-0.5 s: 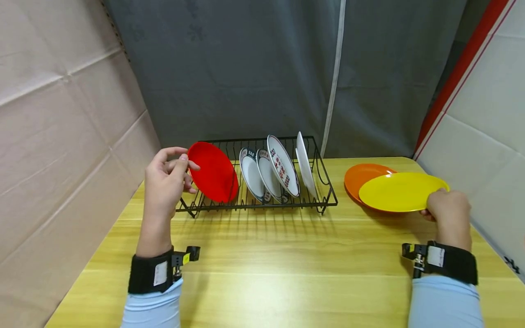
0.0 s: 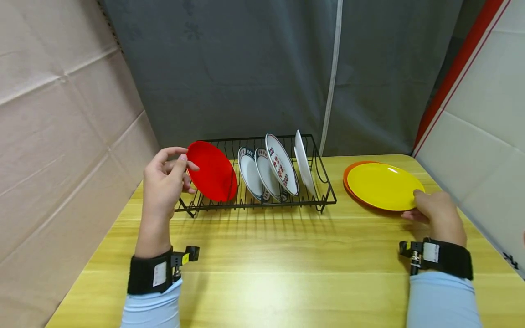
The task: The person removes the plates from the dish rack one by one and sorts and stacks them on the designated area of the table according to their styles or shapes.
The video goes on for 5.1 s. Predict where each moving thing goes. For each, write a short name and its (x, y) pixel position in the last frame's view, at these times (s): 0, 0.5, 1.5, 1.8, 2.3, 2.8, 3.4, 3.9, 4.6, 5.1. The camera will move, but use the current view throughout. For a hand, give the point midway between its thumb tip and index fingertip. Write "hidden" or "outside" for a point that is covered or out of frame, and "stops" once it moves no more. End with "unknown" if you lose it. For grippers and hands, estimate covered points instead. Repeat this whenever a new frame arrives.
yellow plate: (384, 186) (361, 190) stops
red plate: (212, 171) (212, 171) (212, 171) (212, 171) (212, 171) (212, 171) (212, 171) (211, 170) (199, 154) (204, 131)
left hand: (187, 153) (188, 157) (200, 156) (202, 156) (190, 159) (192, 169) (192, 171) (193, 168) (183, 157) (179, 142)
right hand: (425, 200) (423, 190) (360, 150) (358, 152) (353, 155) (350, 157) stops

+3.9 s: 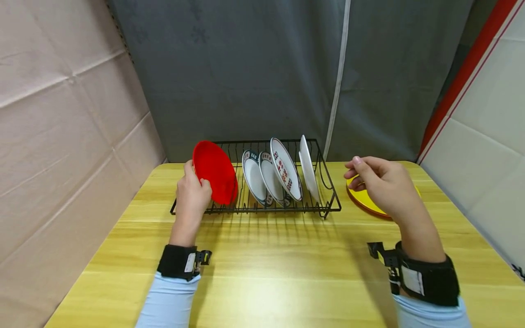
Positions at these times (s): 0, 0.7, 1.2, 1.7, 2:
red plate: (215, 172) (203, 156) (209, 133) (239, 131) hidden
left hand: (197, 170) (188, 159) (184, 143) (204, 143) unknown

